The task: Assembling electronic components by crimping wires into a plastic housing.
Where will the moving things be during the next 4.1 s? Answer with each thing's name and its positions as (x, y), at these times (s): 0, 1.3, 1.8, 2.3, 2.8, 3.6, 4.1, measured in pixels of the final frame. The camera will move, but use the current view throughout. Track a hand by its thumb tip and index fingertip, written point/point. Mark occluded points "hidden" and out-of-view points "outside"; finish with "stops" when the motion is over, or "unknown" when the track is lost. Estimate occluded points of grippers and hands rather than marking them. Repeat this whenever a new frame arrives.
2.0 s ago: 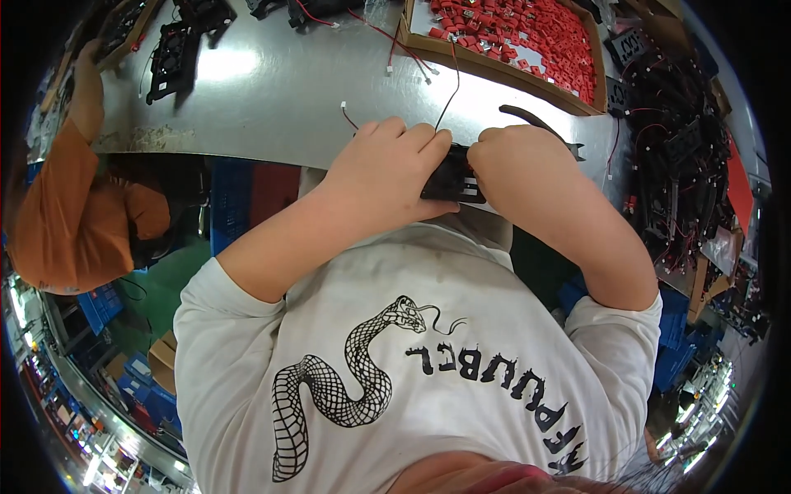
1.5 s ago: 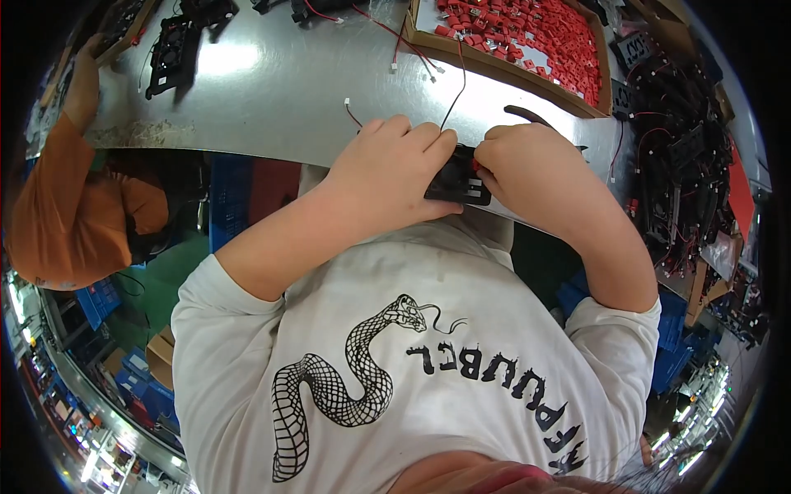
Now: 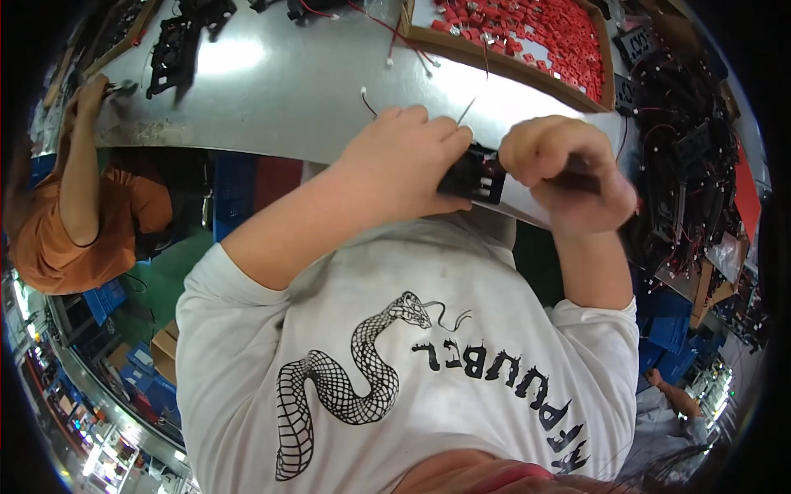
right hand: (645, 195)/(566, 173) (646, 225)/(598, 142) (643, 231)/(599, 148) (649, 244)/(603, 148) (627, 208)/(522, 201) (632, 255)/(566, 117) (623, 202)/(525, 167)

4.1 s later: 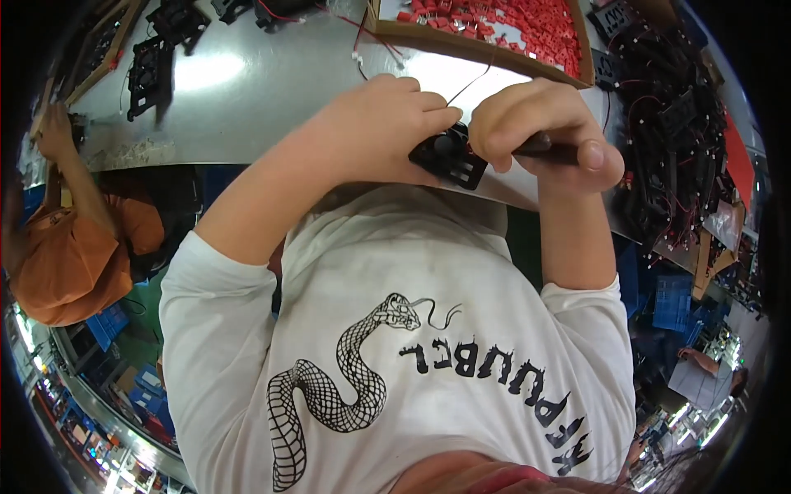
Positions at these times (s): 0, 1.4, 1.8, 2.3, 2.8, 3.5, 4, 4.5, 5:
dark-handled cutting pliers: (544, 149) (542, 179) (546, 161) (567, 213) (520, 148) (548, 164) stops
black fan housing with wires: (434, 147) (440, 155) (439, 156) (357, 136) (149, 108) stops
black fan housing with wires: hidden hidden hidden outside outside (308, 79) (342, 91) (379, 129) (399, 141)
small red connector: hidden (474, 146) (474, 146) (393, 114) hidden hidden hidden hidden hidden
small red connector: hidden hidden hidden hidden hidden hidden hidden (503, 165) (471, 153)
left hand: (430, 179)/(450, 121) (437, 187)/(446, 120) (442, 188)/(447, 124) (377, 162)/(358, 105) (257, 20)/outside (270, 103)/(255, 90) (351, 95)/(348, 58) (400, 167)/(433, 102) (423, 186)/(420, 102)
right hand: (612, 172)/(505, 145) (626, 261)/(603, 149) (636, 196)/(598, 127) (532, 256)/(549, 222) (486, 166)/(488, 138) (560, 75)/(561, 58) outside (492, 175)/(494, 145) (456, 152)/(460, 128)

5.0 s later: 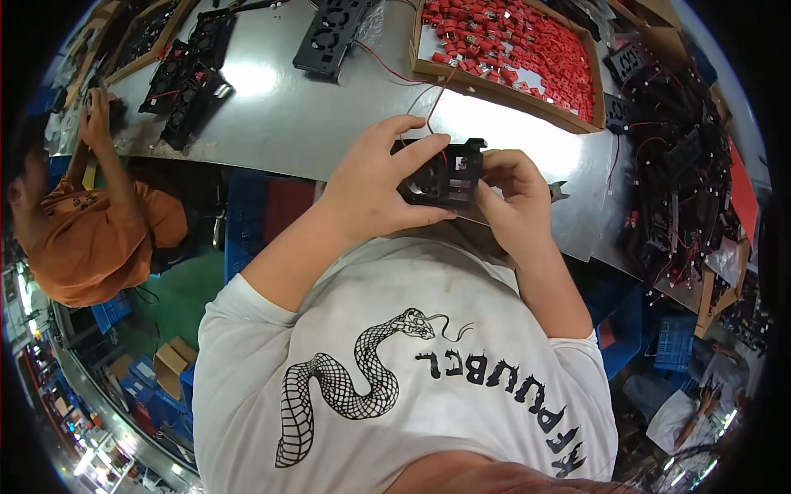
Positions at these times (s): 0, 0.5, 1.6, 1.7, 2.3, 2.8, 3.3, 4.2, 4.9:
small red connector: (486, 188) (459, 177) (457, 168) (453, 170) (468, 174) hidden hidden hidden hidden
small red connector: hidden hidden hidden hidden (522, 65) (469, 172) stops
left hand: (441, 214)/(445, 139) (445, 228)/(441, 150) (442, 208)/(438, 151) (444, 208)/(438, 153) (453, 212)/(452, 158) stops
right hand: (473, 186)/(477, 164) (471, 193)/(493, 191) (531, 70)/(532, 61) (528, 70)/(528, 62) (522, 72)/(529, 69) (484, 187)/(479, 174) stops

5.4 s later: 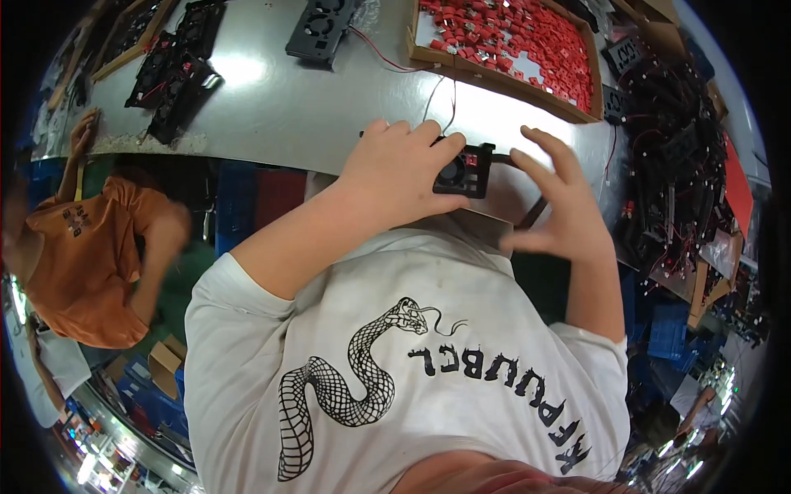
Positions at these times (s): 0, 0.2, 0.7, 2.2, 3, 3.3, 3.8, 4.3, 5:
dark-handled cutting pliers: (534, 188) (540, 190) (574, 169) (533, 165) (528, 164) (570, 163) (570, 185) (531, 175) (525, 164)
left hand: (456, 200)/(454, 143) (456, 201)/(458, 144) (454, 197)/(454, 145) (459, 202)/(454, 146) (461, 201)/(456, 145) (454, 205)/(458, 158) (458, 207)/(463, 155) stops
right hand: (504, 230)/(508, 155) (498, 247)/(511, 171) (667, 209)/(548, 152) (633, 231)/(567, 124) (625, 250)/(555, 131) (586, 179)/(474, 184) (638, 253)/(561, 109) (601, 254)/(518, 110) (587, 207)/(482, 117)

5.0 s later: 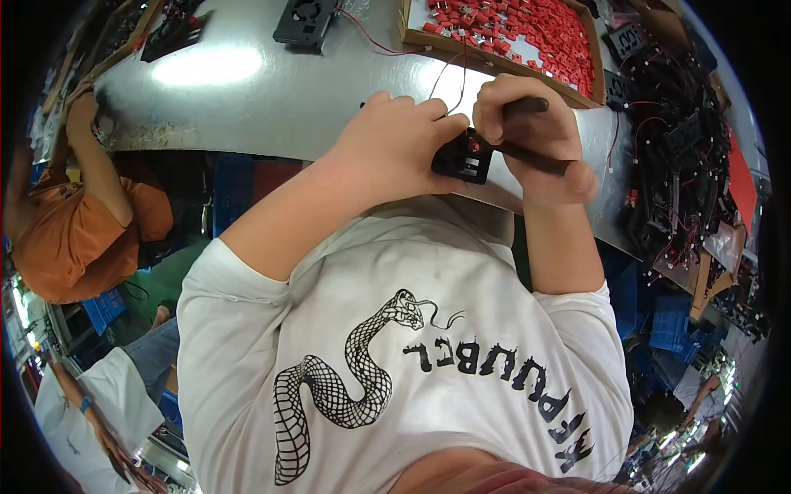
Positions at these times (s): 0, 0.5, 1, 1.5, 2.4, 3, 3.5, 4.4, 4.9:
dark-handled cutting pliers: (519, 138) (518, 146) (533, 142) (537, 153) (519, 149) (563, 161) (547, 175) (540, 192) (577, 194)
right hand: (590, 193)/(476, 98) (608, 240)/(497, 107) (612, 184)/(496, 98) (638, 245)/(557, 103) (611, 247)/(526, 111) (661, 223)/(589, 107) (600, 262)/(566, 152) (584, 304)/(563, 173) (605, 257)/(591, 144)

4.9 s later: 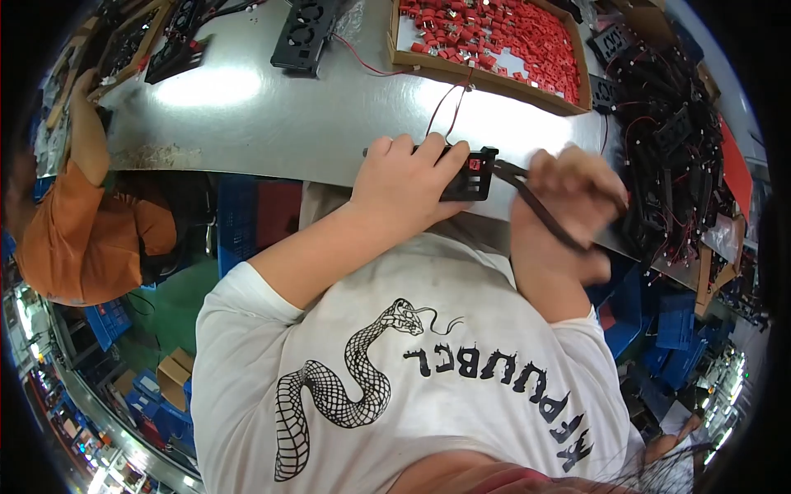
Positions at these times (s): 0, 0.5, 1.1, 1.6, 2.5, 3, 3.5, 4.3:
dark-handled cutting pliers: (554, 198) (530, 164) (526, 153) stops
black fan housing with wires: (439, 172) (187, 101) (146, 94) stops
black fan housing with wires: (602, 94) (602, 94) (621, 88) (490, 193) (422, 134) (430, 148) (415, 147) (390, 138)
left hand: (453, 203)/(456, 150) (206, 115)/(190, 72) (362, 131)/(360, 94) (466, 212)/(503, 138) (410, 139)/(425, 152) (470, 228)/(493, 166) (435, 207)/(429, 164) (387, 169)/(397, 115)
right hand: (589, 256)/(571, 150) (502, 182)/(516, 130) (609, 102)/(621, 69) (470, 221)/(479, 137) (475, 148)/(467, 126) (440, 159)/(443, 139) (459, 159)/(461, 146) (529, 57)/(540, 50)

